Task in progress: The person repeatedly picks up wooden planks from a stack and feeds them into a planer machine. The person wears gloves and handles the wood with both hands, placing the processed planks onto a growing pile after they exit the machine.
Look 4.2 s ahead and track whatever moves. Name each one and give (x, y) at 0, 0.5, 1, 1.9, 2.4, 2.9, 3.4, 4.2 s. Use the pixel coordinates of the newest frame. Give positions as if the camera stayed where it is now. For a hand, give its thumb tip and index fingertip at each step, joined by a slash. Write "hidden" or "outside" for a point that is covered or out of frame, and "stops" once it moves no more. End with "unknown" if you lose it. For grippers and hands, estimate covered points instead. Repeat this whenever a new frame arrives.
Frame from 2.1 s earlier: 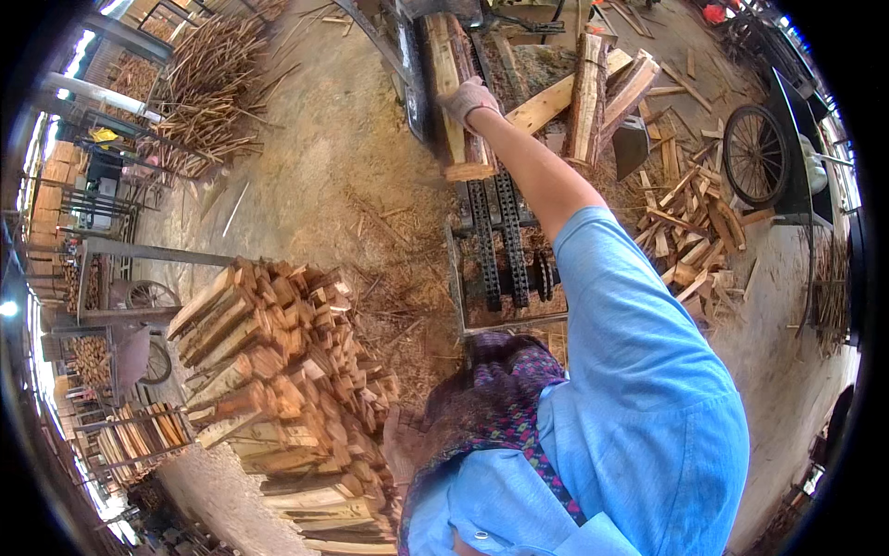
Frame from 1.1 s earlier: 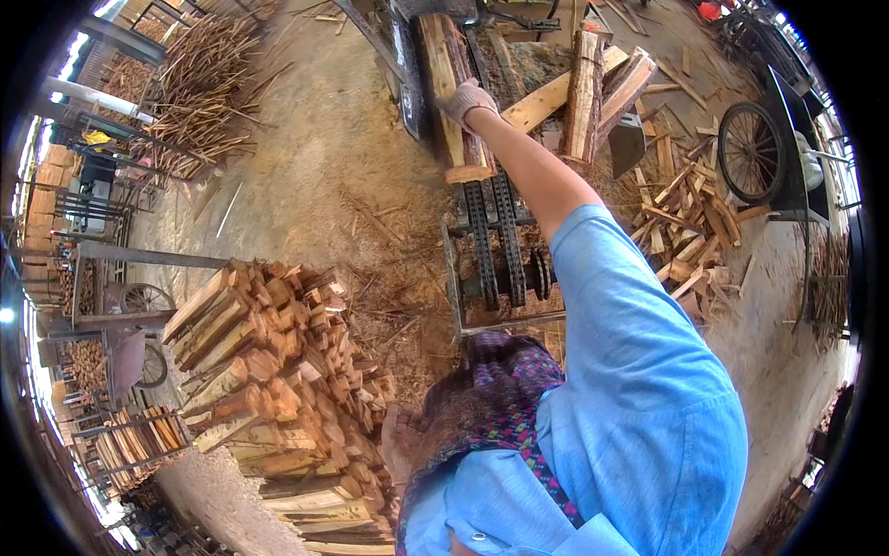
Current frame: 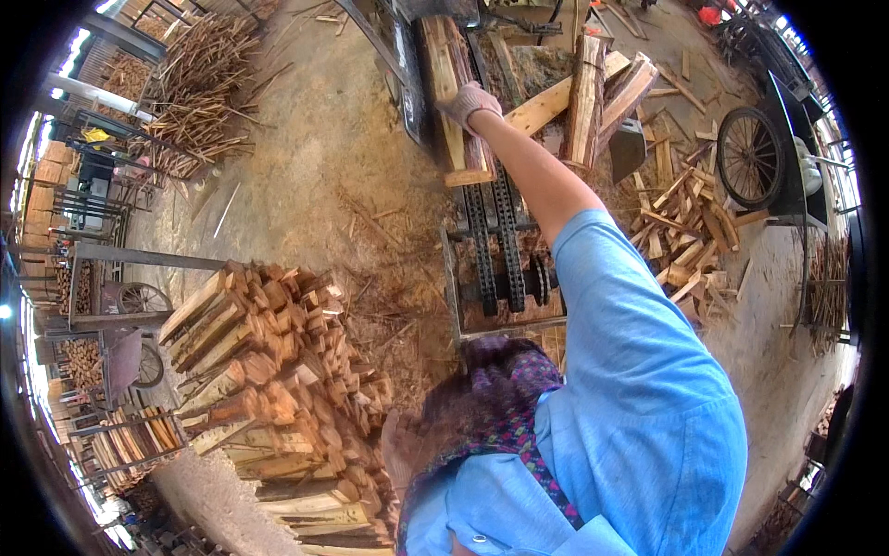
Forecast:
pale wooden plank with bark edge: (454, 97) (459, 96) (461, 100) (461, 96) (461, 97) (463, 99) (477, 109) hidden
left hand: (386, 420)/(399, 409) (388, 422)/(402, 412) (387, 423)/(400, 411) (391, 421)/(404, 413) (393, 425)/(405, 417) (392, 430)/(402, 419) (394, 435)/(400, 422) (339, 505)/(341, 506)
right hand: (441, 102)/(479, 93) (439, 103)/(479, 92) (442, 106)/(478, 97) (442, 105)/(471, 102) (442, 105)/(472, 100) (445, 106)/(478, 100) (471, 109)/(480, 99) (372, 432)/(361, 420)

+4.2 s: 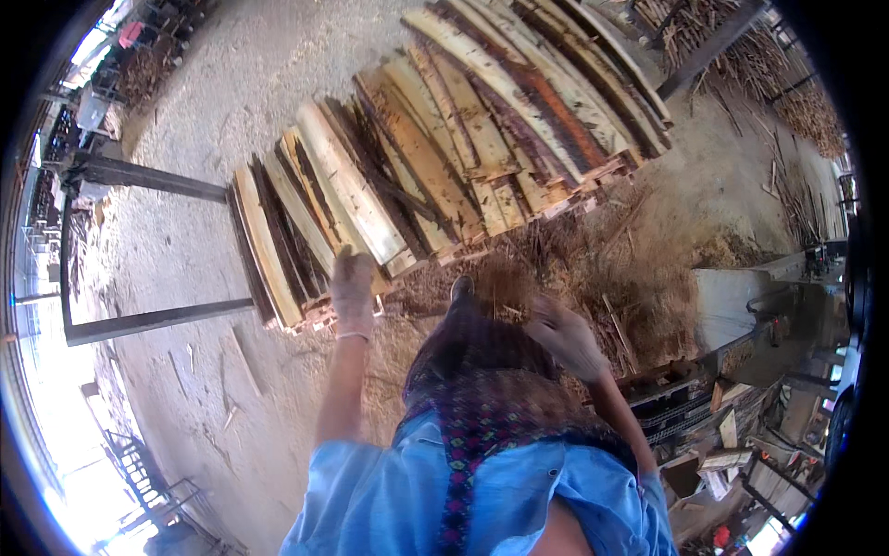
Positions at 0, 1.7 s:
dark bark-covered wooden slab: (378, 181) (380, 234)
left hand: (371, 256)/(358, 247) (395, 303)/(409, 293)
right hand: (533, 326)/(533, 301) (380, 239)/(378, 253)

